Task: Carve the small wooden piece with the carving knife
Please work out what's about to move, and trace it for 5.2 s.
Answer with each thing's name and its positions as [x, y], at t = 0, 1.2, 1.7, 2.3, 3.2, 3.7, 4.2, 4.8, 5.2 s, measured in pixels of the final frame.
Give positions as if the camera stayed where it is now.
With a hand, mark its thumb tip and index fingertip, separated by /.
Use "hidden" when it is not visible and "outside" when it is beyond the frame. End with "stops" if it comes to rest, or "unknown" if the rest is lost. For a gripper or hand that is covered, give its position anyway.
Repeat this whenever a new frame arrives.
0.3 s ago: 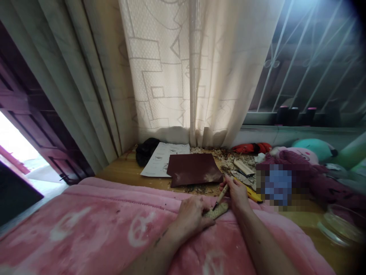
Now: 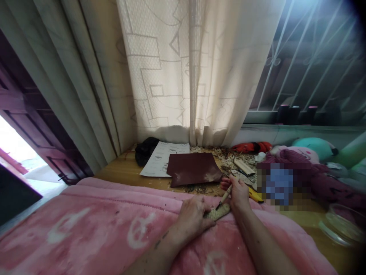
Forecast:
left hand: [216, 224]/[211, 216] [216, 225]/[211, 216] [215, 225]/[211, 215] [215, 223]/[212, 214] [216, 225]/[212, 213] [216, 225]/[214, 213] [212, 211]/[213, 213] [216, 224]/[213, 215] [215, 223]/[213, 216]
right hand: [229, 173]/[229, 179] [237, 171]/[236, 181] [240, 171]/[232, 180] [230, 172]/[222, 178] [241, 170]/[233, 177] [245, 171]/[238, 180] [242, 172]/[238, 181] [244, 173]/[240, 185] [244, 174]/[241, 186]

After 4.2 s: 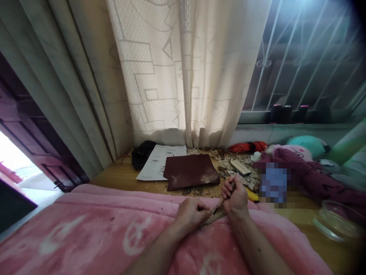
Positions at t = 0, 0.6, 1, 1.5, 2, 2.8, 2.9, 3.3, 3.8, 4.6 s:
wood-handled carving knife: [224, 198] [224, 198] [222, 199] [222, 198] [219, 197] [220, 198] [220, 198] [215, 197] [219, 198] [216, 196]
left hand: [208, 213]/[209, 215] [212, 226]/[209, 218] [212, 225]/[209, 218] [212, 226]/[209, 217] [211, 227]/[208, 220] [212, 227]/[208, 221] [211, 227]/[208, 221] [210, 226]/[205, 222] [210, 227]/[209, 222] [210, 227]/[205, 223]
right hand: [236, 173]/[232, 182] [238, 174]/[235, 186] [238, 175]/[235, 187] [236, 174]/[233, 186] [229, 174]/[228, 184] [233, 174]/[227, 183] [232, 174]/[226, 183] [217, 175]/[219, 186] [231, 174]/[227, 184] [222, 172]/[221, 184]

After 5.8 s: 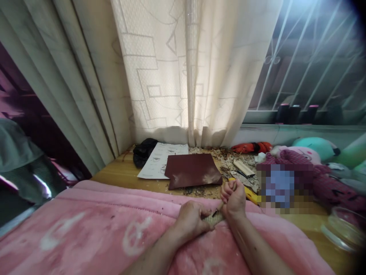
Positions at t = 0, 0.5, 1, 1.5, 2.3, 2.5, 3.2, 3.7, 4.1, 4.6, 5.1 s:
wood-handled carving knife: [225, 202] [224, 203] [222, 199] [221, 198] [223, 198] [223, 199] [220, 198] [216, 196] [212, 196] [211, 196] [214, 197]
right hand: [236, 178]/[233, 188] [236, 179]/[234, 188] [232, 177]/[231, 186] [228, 176]/[228, 185] [232, 176]/[232, 186] [234, 176]/[233, 185] [227, 172]/[226, 182] [220, 169]/[220, 180] [209, 168]/[212, 180] [209, 169]/[211, 180] [217, 169]/[216, 180]

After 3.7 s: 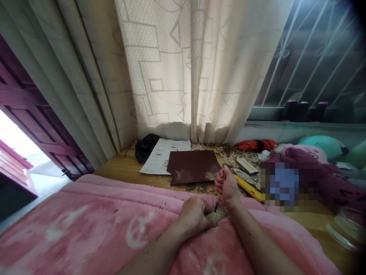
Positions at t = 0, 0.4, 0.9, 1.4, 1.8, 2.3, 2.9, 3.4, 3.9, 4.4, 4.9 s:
right hand: [224, 166]/[224, 176] [213, 164]/[215, 176] [213, 166]/[215, 177] [220, 166]/[220, 176] [222, 166]/[222, 177] [211, 165]/[213, 177] [214, 164]/[216, 176] [216, 166]/[217, 177] [213, 167]/[215, 177] [215, 168]/[218, 178] [222, 165]/[222, 176]

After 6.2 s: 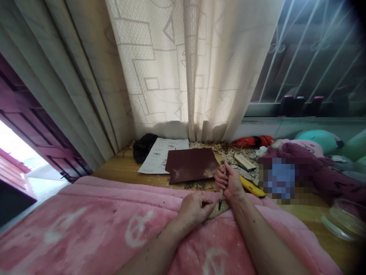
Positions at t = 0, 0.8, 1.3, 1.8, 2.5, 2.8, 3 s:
wood-handled carving knife: [221, 191] [221, 189] [219, 189] [217, 190] [217, 191] [214, 191] [214, 191]
left hand: [213, 206]/[211, 211] [214, 220]/[208, 214] [213, 221]/[210, 216] [212, 222]/[207, 218] [213, 223]/[210, 217] [212, 224]/[208, 219] [212, 224]/[208, 219]
right hand: [224, 162]/[225, 172] [227, 163]/[227, 173] [225, 164]/[226, 173] [221, 163]/[222, 174] [221, 163]/[221, 174] [215, 163]/[217, 174] [213, 163]/[216, 175]

